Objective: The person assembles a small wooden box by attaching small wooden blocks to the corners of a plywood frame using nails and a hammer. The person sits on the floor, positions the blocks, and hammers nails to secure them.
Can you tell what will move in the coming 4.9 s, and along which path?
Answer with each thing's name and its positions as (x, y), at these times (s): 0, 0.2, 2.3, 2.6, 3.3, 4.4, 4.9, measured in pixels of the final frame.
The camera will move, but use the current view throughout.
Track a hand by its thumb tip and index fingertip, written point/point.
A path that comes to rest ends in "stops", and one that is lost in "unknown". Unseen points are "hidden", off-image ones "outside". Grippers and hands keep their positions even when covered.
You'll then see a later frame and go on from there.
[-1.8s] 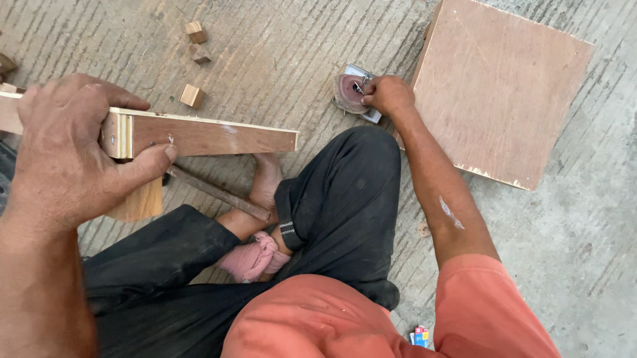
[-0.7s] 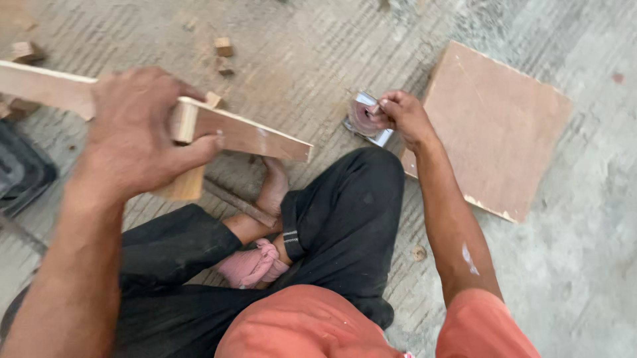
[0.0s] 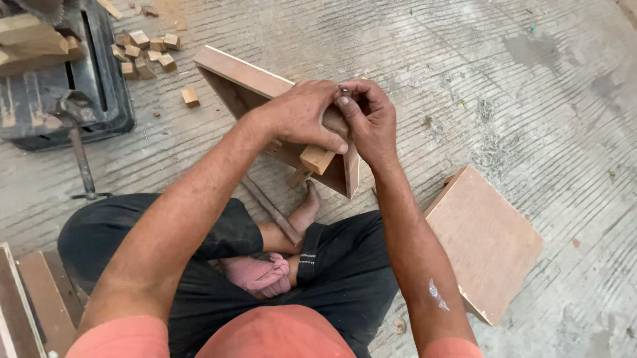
plywood box frame: (274, 111) (276, 117) hidden (248, 70) (284, 87) (254, 58) (259, 56)
small metal nails: (344, 92) (347, 92) hidden hidden (363, 133) (325, 110) (329, 116)
left hand: (341, 148)/(339, 97) (314, 133)/(322, 81) unknown

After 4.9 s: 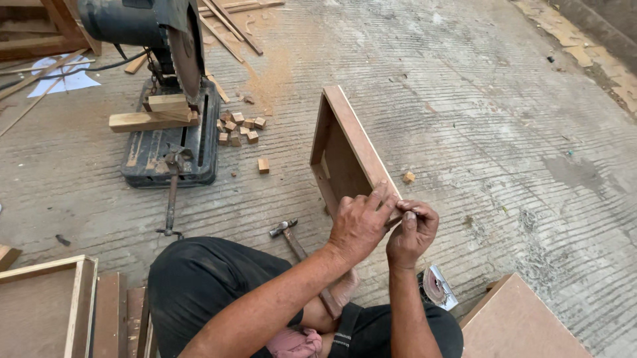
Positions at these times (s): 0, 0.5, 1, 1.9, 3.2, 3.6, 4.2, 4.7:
plywood box frame: (350, 154) (352, 155) (344, 156) (347, 156) (365, 167) (358, 161) (353, 157) (351, 161)
wooden-handled hammer: (302, 257) (302, 257) (302, 257) (302, 257) (291, 238) (332, 239) (369, 234) (333, 240)
left hand: (384, 218)/(393, 195) (391, 230)/(398, 194) (384, 236)/(394, 185) (388, 235)/(398, 188) (299, 231)/(285, 201) (342, 239)/(356, 215) (375, 241)/(384, 209) (345, 241)/(349, 212)
right hand: (410, 213)/(415, 210) (414, 213)/(419, 209) (409, 205)/(415, 194) (404, 207)/(409, 198) (409, 212)/(409, 205) (402, 213)/(402, 207) (398, 212)/(396, 206) (406, 211)/(406, 198)

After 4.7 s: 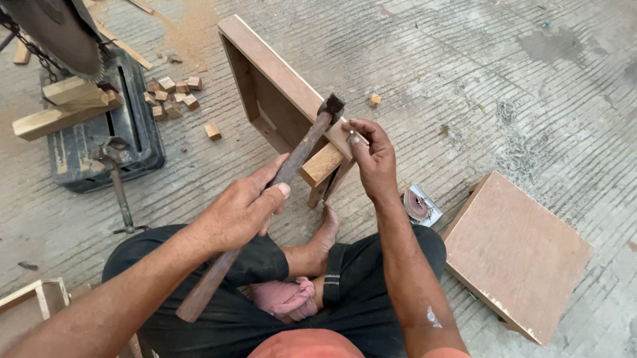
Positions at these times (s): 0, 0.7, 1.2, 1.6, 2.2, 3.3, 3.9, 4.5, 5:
plywood box frame: (281, 97) (273, 99) (272, 102) (272, 107) (257, 111) (265, 126) (240, 127) (223, 137) (232, 132)
wooden-handled hammer: (271, 194) (276, 201) (277, 198) (283, 198) (289, 170) (256, 68) (274, 186) (248, 197) (239, 202)
small metal nails: (351, 132) (351, 135) (346, 132) (357, 137) (339, 131) (321, 126) (316, 133) hidden hidden
left hand: (283, 192)/(287, 158) (290, 200)/(288, 162) (289, 199)/(285, 161) (292, 199)/(292, 162) (276, 189)/(291, 152) (239, 140)/(264, 126) (249, 169)/(264, 171) (248, 180)/(257, 195) (240, 188)/(251, 198)
right hand: (355, 138)/(352, 124) (334, 175)/(359, 140) (320, 189)/(354, 134) (360, 160)/(370, 132) (346, 155)/(350, 124) (331, 150)/(336, 122) (322, 156)/(327, 127) (309, 158)/(311, 129) (314, 158)/(318, 127)

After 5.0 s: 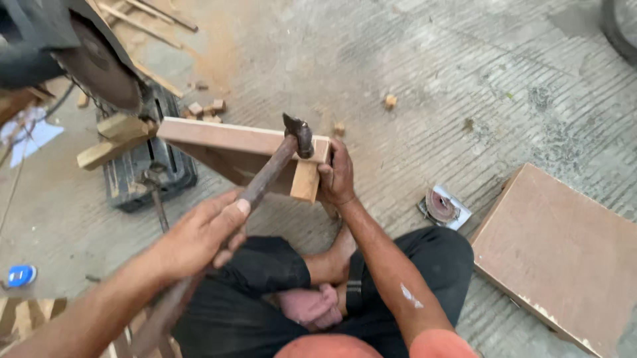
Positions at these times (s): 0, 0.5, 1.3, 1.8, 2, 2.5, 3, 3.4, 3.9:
plywood box frame: (244, 149) (243, 157) (233, 174) (242, 163) (242, 163) (243, 161) (242, 167) (264, 160) (274, 164)
wooden-handled hammer: (237, 214) (234, 215) (60, 275) (89, 242) (246, 219) (258, 223) (262, 220) (275, 277) (318, 253)
small metal nails: hidden hidden (299, 159) (316, 153) hidden hidden hidden hidden hidden
long wooden stick: (329, 209) (329, 209) (329, 209) (329, 209) (329, 209) (329, 209) (329, 209) (329, 209) (333, 188)
left hand: (243, 200)/(256, 209) (244, 200)/(262, 203) (123, 244)/(167, 203) (184, 232)/(209, 188) (249, 222)/(261, 226) (267, 207)/(269, 213) (258, 220)/(272, 224) (277, 274)/(282, 269) (345, 200)/(325, 174)
right hand: (321, 166)/(326, 136) (322, 170)/(327, 140) (312, 179)/(315, 149) (325, 175)/(327, 145) (323, 176)/(327, 146) (332, 181)/(333, 150) (331, 181)/(333, 151) (357, 156)/(352, 131) (364, 164)/(363, 138)

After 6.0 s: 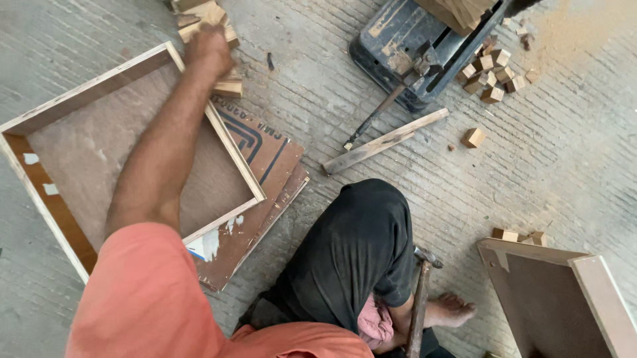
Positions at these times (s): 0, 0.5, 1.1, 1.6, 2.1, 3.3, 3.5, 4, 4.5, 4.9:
plywood box frame: hidden hidden outside outside outside outside outside (586, 298) (550, 280) (554, 289)
short wooden block: hidden hidden hidden (238, 70) (264, 86) (509, 283) (509, 288) (497, 271) (462, 308) (466, 324)
short wooden block: hidden hidden hidden hidden (266, 74) (365, 173) stops
left hand: (239, 63)/(226, 29) (228, 47)/outside (241, 82)/(220, 42) (250, 99)/(239, 52) (265, 111)/(264, 74) (540, 295)/(532, 277) (537, 297)/(531, 286) (520, 287)/(522, 264) (478, 327)/(480, 301) (478, 344)/(484, 320)

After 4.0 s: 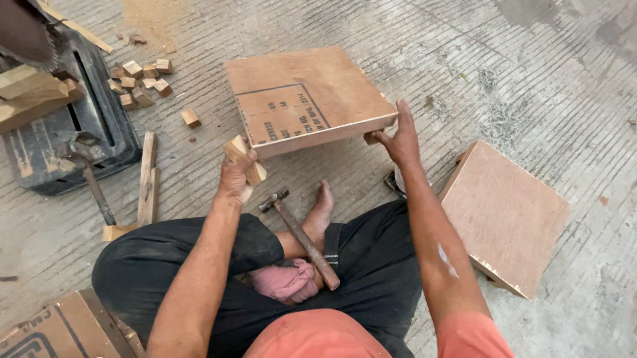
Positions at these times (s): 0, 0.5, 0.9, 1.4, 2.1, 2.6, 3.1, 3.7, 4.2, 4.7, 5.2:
plywood box frame: (309, 99) (295, 115) (303, 115) (319, 122) (324, 117) (318, 120) (322, 117) (326, 88) (321, 90) (316, 93) (312, 95)
short wooden block: (245, 161) (289, 194) (304, 196) (274, 166) (273, 159) (278, 159) (277, 162) (293, 113) (271, 97) (274, 101) (271, 109)
left hand: (259, 151)/(252, 138) (304, 189)/(294, 175) (319, 195)/(312, 179) (258, 137)/(278, 143) (265, 136)/(278, 132) (288, 158)/(266, 129) (288, 151)/(258, 113) (299, 119)/(288, 112) (273, 84)/(274, 85) (280, 100)/(278, 93) (281, 112)/(273, 96)
right hand: (370, 130)/(403, 94) (322, 171)/(323, 162) (321, 160)/(340, 148) (384, 145)/(378, 141) (314, 145)/(315, 138) (293, 131)/(294, 131) (289, 130)/(289, 124) (307, 70)/(297, 72) unknown

